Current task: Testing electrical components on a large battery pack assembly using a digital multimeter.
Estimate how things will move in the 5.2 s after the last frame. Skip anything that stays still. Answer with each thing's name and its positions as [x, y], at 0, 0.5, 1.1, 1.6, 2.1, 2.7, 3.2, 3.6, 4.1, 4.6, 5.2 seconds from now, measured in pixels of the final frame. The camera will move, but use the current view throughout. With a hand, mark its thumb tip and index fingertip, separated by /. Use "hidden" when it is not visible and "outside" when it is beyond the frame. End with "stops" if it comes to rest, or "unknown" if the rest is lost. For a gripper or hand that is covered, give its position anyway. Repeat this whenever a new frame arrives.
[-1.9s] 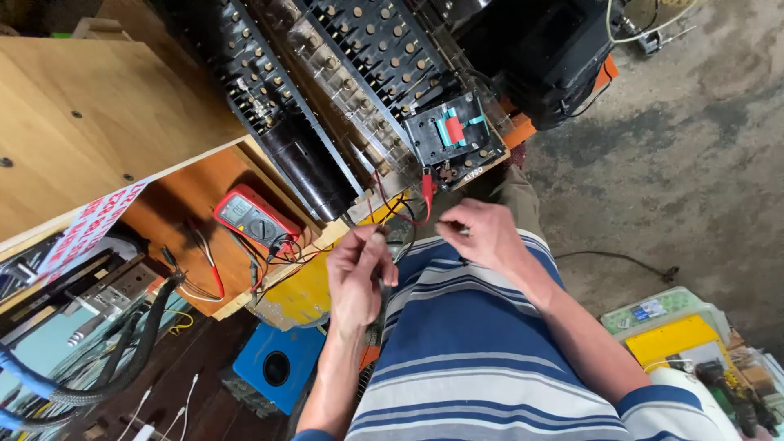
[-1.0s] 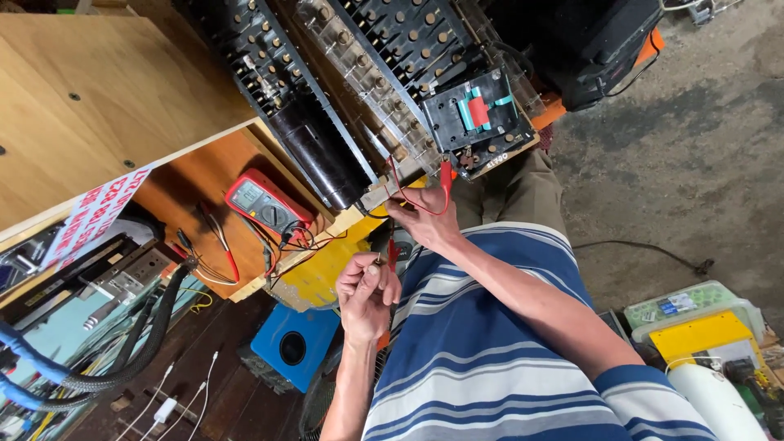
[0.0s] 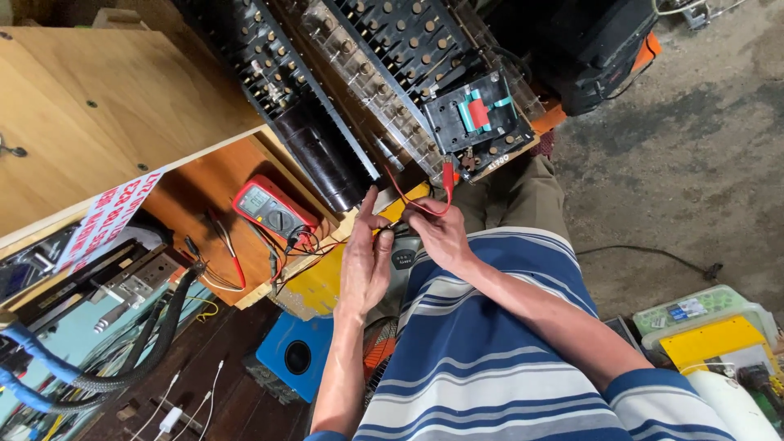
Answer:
black test lead with metal tip: [385, 228] [342, 222] [340, 214] [372, 233] [414, 212] [414, 251] [419, 109] [426, 93] stops
left hand: [388, 232]/[393, 234] [339, 228]/[346, 225] [329, 215]/[337, 214] [365, 236]/[374, 236] [412, 217]/[419, 219] [410, 254]/[420, 258] [419, 117]/[419, 106] [422, 105]/[424, 95] [421, 104]/[429, 101] stops
right hand: [405, 214]/[402, 221] [393, 197]/[395, 190] [403, 192]/[399, 188] [415, 204]/[415, 191] [426, 188]/[435, 206] [443, 195]/[436, 196] [437, 208]/[433, 201] [435, 205]/[430, 201] [465, 192]/[453, 200] [437, 179]/[438, 188] [440, 178]/[451, 182]

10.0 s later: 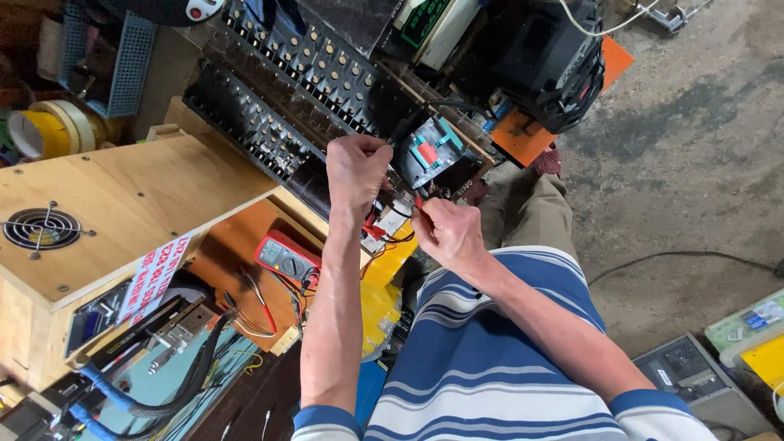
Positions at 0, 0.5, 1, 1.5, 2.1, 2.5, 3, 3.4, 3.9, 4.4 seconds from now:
black test lead with metal tip: [391, 143] [390, 144] [389, 146] [378, 207] [405, 257] [403, 256] [413, 263] [446, 278] [462, 223] [452, 205]
left hand: [384, 155]/[390, 146] [385, 154]/[391, 146] [385, 154]/[391, 144] [378, 219]/[388, 213] [404, 264]/[410, 260] [402, 260]/[408, 256] [407, 270]/[419, 262] [458, 277]/[458, 276] [409, 223]/[411, 227] [435, 207]/[425, 220]
right hand: [416, 212]/[423, 220] [421, 211]/[428, 220] [417, 211]/[427, 217] [421, 211]/[426, 215] [419, 212]/[426, 216] [419, 214]/[425, 213] [439, 238]/[444, 230] [465, 287]/[462, 262] [472, 238]/[465, 237] [463, 213]/[459, 206]

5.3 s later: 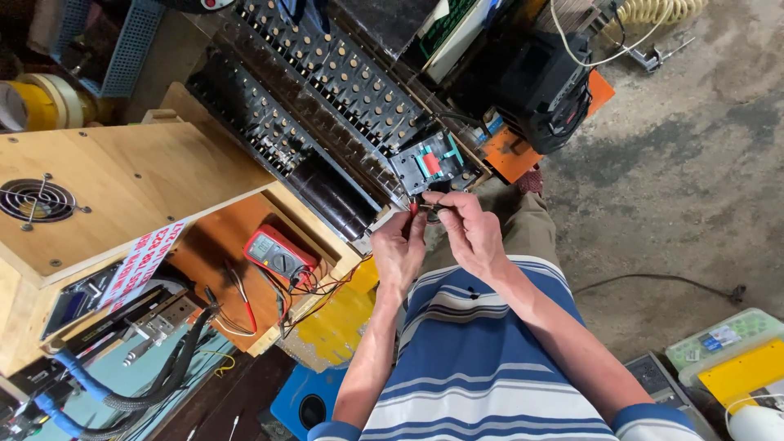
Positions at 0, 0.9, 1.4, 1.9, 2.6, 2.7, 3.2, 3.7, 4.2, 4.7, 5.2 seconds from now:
red alligator clip lead: [413, 208] [382, 157] [385, 152] [387, 150] [385, 154] stops
black test lead with metal tip: [436, 207] [447, 209] [452, 203] [451, 201] [436, 206] [434, 204] [422, 204] stops
left hand: [420, 217]/[424, 225] [383, 168]/[385, 164] [382, 161]/[386, 161] [384, 161]/[389, 161] [382, 169]/[379, 155] [382, 180]/[371, 160] [409, 198]/[411, 193] [408, 198]/[410, 195] [410, 197]/[410, 196] [374, 245]/[366, 231] [358, 240]/[365, 217]
right hand: [444, 211]/[441, 203] [455, 217]/[451, 210] [460, 210]/[456, 204] [457, 208]/[454, 203] [439, 210]/[440, 203] [434, 211]/[434, 204] [424, 212]/[428, 212] [424, 212]/[423, 205] [423, 209]/[422, 209] stops

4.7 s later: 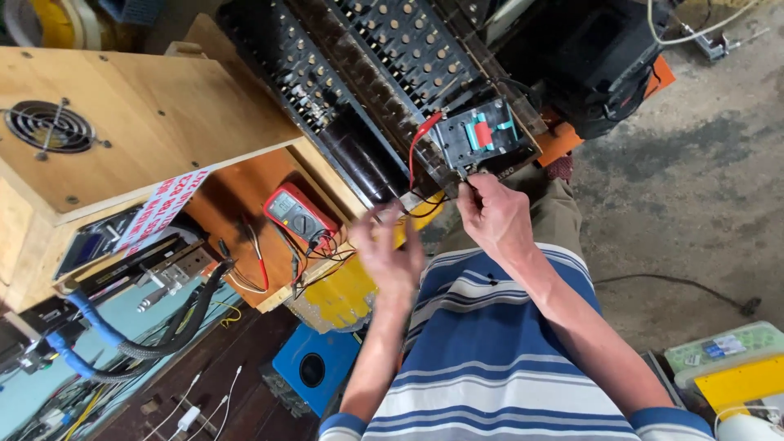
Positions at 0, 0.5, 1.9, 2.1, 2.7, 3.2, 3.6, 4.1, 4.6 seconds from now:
left hand: [405, 218]/[400, 203] [387, 211]/[398, 188] [402, 211]/[403, 179] [401, 213]/[399, 181] [395, 210]/[396, 182] [395, 210]/[399, 185] [393, 208]/[397, 188] [395, 207]/[400, 185] [425, 207]/[423, 194]

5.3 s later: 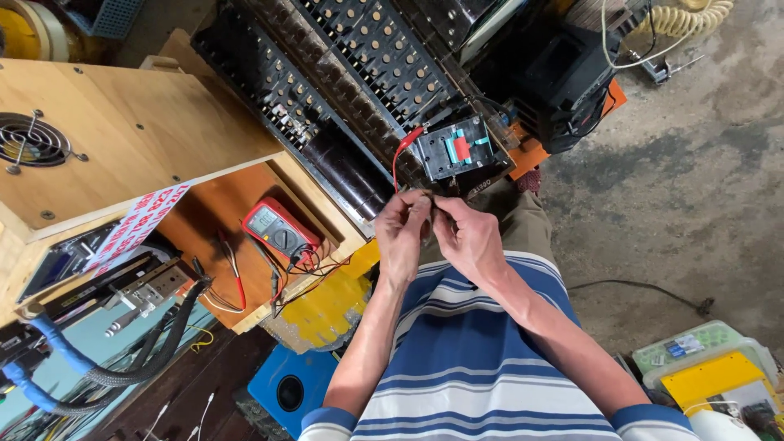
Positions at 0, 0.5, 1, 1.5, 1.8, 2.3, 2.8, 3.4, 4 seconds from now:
black test lead with metal tip: [430, 197] [432, 185] [429, 184] [430, 182] [428, 181] [434, 185] [433, 188] [430, 181] [430, 181]
left hand: [424, 202]/[431, 194] [417, 194]/[425, 180] [419, 193]/[422, 176] [422, 188]/[427, 181] [420, 190]/[427, 182] [422, 191]/[423, 177] [423, 189]/[426, 183] stops
right hand: [436, 210]/[430, 205] [448, 186]/[442, 178] [442, 181]/[437, 177] [438, 178]/[439, 177] [437, 175]/[439, 177] [447, 177]/[448, 177] [481, 199]/[482, 194] [446, 180]/[436, 181] [445, 177]/[433, 180]

